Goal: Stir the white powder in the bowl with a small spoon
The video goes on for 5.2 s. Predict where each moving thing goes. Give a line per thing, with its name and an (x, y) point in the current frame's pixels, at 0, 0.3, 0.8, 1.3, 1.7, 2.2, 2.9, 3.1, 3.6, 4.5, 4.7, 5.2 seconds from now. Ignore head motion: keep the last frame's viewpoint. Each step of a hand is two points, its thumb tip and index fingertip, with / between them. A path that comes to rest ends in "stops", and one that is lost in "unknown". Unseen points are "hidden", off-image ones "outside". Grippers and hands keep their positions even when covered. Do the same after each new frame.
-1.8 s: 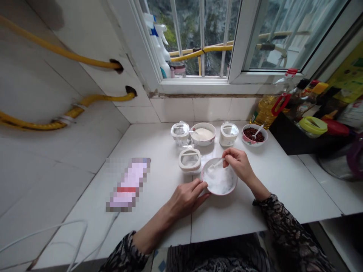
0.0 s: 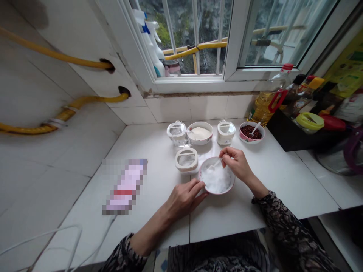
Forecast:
small white plastic spoon: (216, 164) (217, 163) (217, 162) (216, 159) (215, 162) (215, 163) (192, 160) (215, 160) (215, 164) (215, 162) (215, 160) (205, 150)
right hand: (224, 157)/(219, 160) (222, 157)/(218, 161) (226, 154)/(222, 156) (226, 151)/(223, 152) (222, 156)/(219, 159) (225, 155)/(222, 156) (208, 164)/(199, 165) (223, 155)/(218, 159) (223, 156)/(219, 161) (225, 155)/(221, 156) (225, 152)/(221, 153) (218, 150)/(213, 150)

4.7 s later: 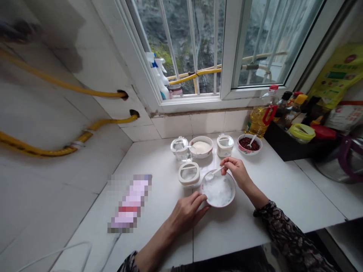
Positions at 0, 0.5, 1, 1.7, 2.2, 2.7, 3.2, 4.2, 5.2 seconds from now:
small white plastic spoon: (215, 172) (205, 163) (215, 175) (212, 177) (215, 175) (194, 175) (214, 175) (216, 175) (195, 171)
right hand: (224, 164)/(221, 165) (217, 162)/(213, 162) (223, 167)/(218, 172) (219, 171)/(215, 176) (224, 166)/(220, 167) (208, 174)/(200, 177) (220, 171)/(215, 175) (224, 169)/(219, 172) (212, 173)/(202, 173)

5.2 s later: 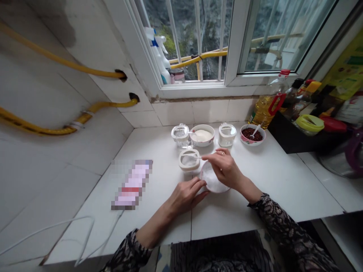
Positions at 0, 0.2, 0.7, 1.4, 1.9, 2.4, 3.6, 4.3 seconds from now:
small white plastic spoon: (196, 157) (218, 159) (218, 165) (214, 160) (195, 158) (214, 166) (197, 156) (216, 162)
right hand: (213, 161)/(203, 160) (228, 152)/(222, 156) (225, 158)/(220, 162) (226, 152)/(222, 153) (209, 161)/(201, 162) (221, 160)/(216, 164) (210, 155)/(205, 157) (224, 156)/(219, 159)

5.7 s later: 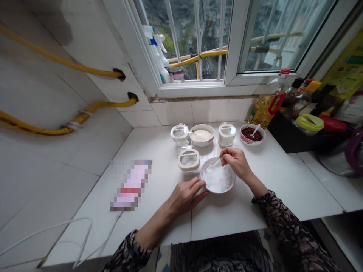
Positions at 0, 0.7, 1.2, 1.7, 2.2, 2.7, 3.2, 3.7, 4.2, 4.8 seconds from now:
small white plastic spoon: (216, 163) (195, 159) (216, 164) (214, 164) (211, 157) (196, 157) (213, 168) (216, 164) (210, 158) (208, 155)
right hand: (224, 157)/(220, 159) (209, 159)/(202, 162) (222, 157)/(218, 161) (223, 157)/(219, 159) (222, 151)/(220, 151) (211, 159)/(204, 162) (219, 161)/(216, 165) (224, 157)/(221, 159) (221, 151)/(220, 152) (220, 155)/(216, 156)

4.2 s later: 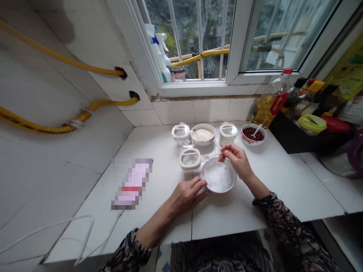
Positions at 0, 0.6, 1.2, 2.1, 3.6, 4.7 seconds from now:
small white plastic spoon: (212, 157) (209, 154) (215, 165) (203, 152) (216, 163) (216, 161)
right hand: (223, 151)/(221, 151) (221, 154)/(217, 155) (222, 159)/(219, 161) (215, 153)/(213, 152) (224, 156)/(222, 156) (222, 159)/(218, 161)

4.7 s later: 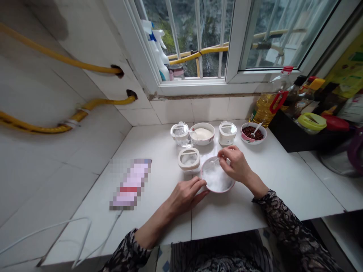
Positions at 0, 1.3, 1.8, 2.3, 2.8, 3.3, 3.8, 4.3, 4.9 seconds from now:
small white plastic spoon: (216, 161) (214, 164) (202, 152) (218, 159) (216, 165) (215, 166) (214, 165) (201, 153) (213, 164)
right hand: (221, 158)/(218, 161) (223, 156)/(221, 157) (214, 152)/(213, 152) (225, 154)/(222, 157) (222, 158)/(220, 161) (222, 159)/(220, 163) (221, 159)/(219, 161) (213, 154)/(210, 155) (221, 159)/(218, 162)

